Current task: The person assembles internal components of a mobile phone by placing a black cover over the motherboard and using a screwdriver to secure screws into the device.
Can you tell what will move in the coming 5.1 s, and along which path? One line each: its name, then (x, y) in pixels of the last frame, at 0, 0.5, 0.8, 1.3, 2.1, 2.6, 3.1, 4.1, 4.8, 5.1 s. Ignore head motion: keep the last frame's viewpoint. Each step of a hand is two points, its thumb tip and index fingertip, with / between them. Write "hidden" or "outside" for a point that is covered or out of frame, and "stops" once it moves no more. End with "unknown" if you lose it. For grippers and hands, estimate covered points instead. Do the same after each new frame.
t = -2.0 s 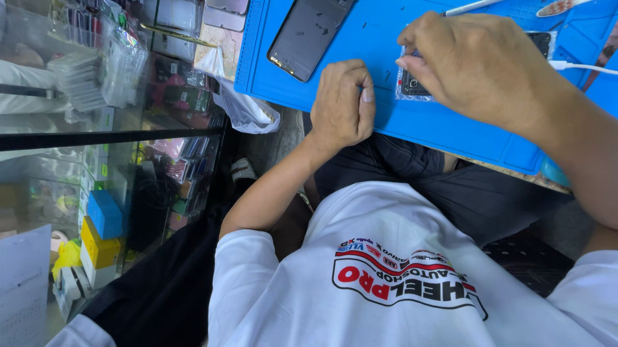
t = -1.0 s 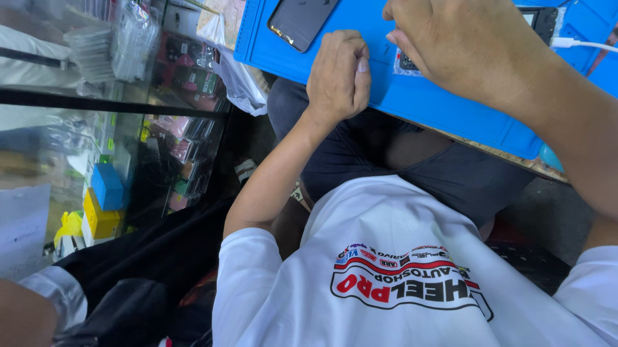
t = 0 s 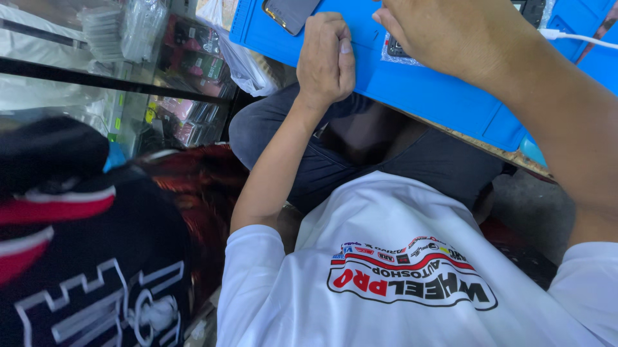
blue precision screwdriver: hidden hidden hidden hidden hidden outside outside (443, 12) (412, 23) (413, 9)
left hand: (348, 38)/(347, 30) (344, 41)/(343, 33) (342, 39)/(341, 33) (345, 32)/(339, 35) (391, 141)/(393, 144) outside outside (391, 59)/(418, 29) (377, 63)/(407, 26) (340, 24)/outside
right hand: (379, 20)/(408, 14) (398, 33)/(408, 9) (397, 21)/outside (393, 22)/(402, 2) (414, 40)/(402, 16) outside outside (434, 32)/(459, 7) (412, 39)/(417, 16) (405, 25)/outside

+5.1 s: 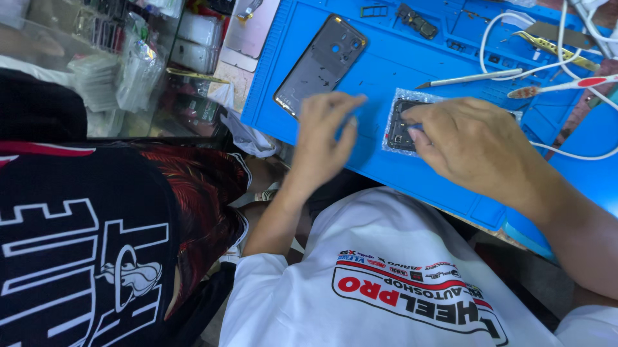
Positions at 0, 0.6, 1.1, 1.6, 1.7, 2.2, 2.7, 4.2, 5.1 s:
blue precision screwdriver: (415, 126) (408, 124) (406, 123) (436, 103) (489, 82) (505, 61) (504, 61) (513, 56) (509, 57)
dark gray phone back cover: (321, 67) (321, 67) (321, 67) (318, 56) (323, 54) (305, 28) (332, 60) (329, 65) (335, 72)
left hand: (350, 122)/(359, 98) (308, 75)/(308, 64) (316, 71)/(312, 71) (319, 75)/(307, 60) (325, 84)/(303, 47) (306, 70)/(270, 12) (331, 95)/(303, 36) (336, 101)/(340, 85) (312, 63)/(311, 48)
right hand: (408, 135)/(415, 114) (410, 134)/(405, 108) (407, 136)/(407, 113) (434, 118)/(440, 98) (464, 96)/(476, 77) (491, 67)/(509, 51) (489, 65)/(512, 51) (497, 59)/(516, 48) (491, 59)/(512, 45)

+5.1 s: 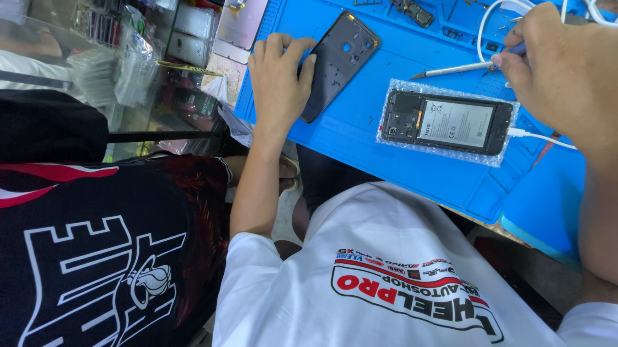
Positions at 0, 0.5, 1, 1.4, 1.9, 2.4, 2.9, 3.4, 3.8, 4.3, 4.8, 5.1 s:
blue precision screwdriver: (515, 50) (508, 53) (471, 69) (461, 82) (490, 76) (486, 83) (437, 118) (431, 116) (428, 127) (429, 115) (425, 113) (425, 111)
left hand: (311, 56)/(311, 40) (317, 54)/(317, 44) (352, 63)/(358, 69) (390, 67)/(401, 84) (411, 59)/(416, 72) (407, 84)/(415, 83) (391, 148)/(419, 121) (391, 151)/(417, 120) (337, 114)/(338, 75) (316, 85)/(314, 71) (327, 76)/(327, 71) (324, 75)/(323, 72)
right hand: (495, 52)/(518, 38) (494, 59)/(519, 45) (471, 79)/(497, 67) (460, 90)/(498, 80) (492, 86)/(537, 77) (483, 90)/(521, 81) (436, 132)/(451, 118) (431, 132)/(449, 115) (429, 140)/(423, 123) (428, 130)/(443, 118) (420, 131)/(431, 113) (422, 126)/(436, 108)

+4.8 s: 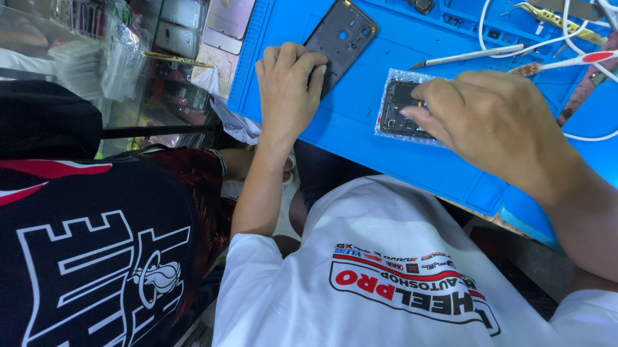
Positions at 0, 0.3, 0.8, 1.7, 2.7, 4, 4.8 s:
blue precision screwdriver: (424, 103) (424, 102) (435, 104) (515, 61) (451, 91) (413, 111) (413, 103)
left hand: (323, 66)/(324, 61) (321, 65)/(319, 62) (323, 68)/(321, 49) (404, 124)/(412, 111) (384, 85)/(391, 93) (377, 120)/(383, 111) (372, 135)/(388, 112)
right hand: (419, 122)/(430, 103) (420, 117)/(435, 98) (433, 117)/(435, 101) (497, 68)/(511, 51) (448, 103)/(480, 94) (420, 121)/(436, 105) (407, 111)/(413, 99)

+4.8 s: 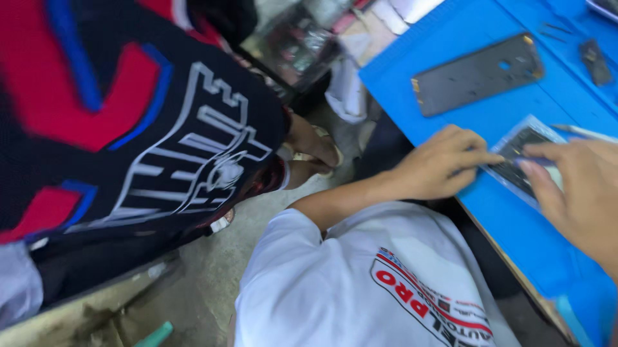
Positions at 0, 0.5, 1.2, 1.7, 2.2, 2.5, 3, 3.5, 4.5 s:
blue precision screwdriver: (533, 162) (518, 154) (518, 150) (515, 150) (512, 150) (508, 148) (525, 148) (545, 147) (542, 182)
left hand: (469, 172)/(500, 159) (456, 169)/(487, 156) (452, 120)/(466, 109) (454, 83)/(455, 79) (466, 86)/(465, 82) (484, 134)/(485, 130) (490, 149)/(490, 143) (472, 116)/(481, 120) (479, 189)/(511, 179)
right hand: (522, 167)/(536, 159) (513, 166)/(524, 147) (507, 161)/(525, 146) (512, 166)/(525, 140) (502, 165)/(520, 147) (502, 161)/(521, 147) (515, 168)/(524, 146) (528, 159)/(574, 163) (535, 193)/(562, 187)

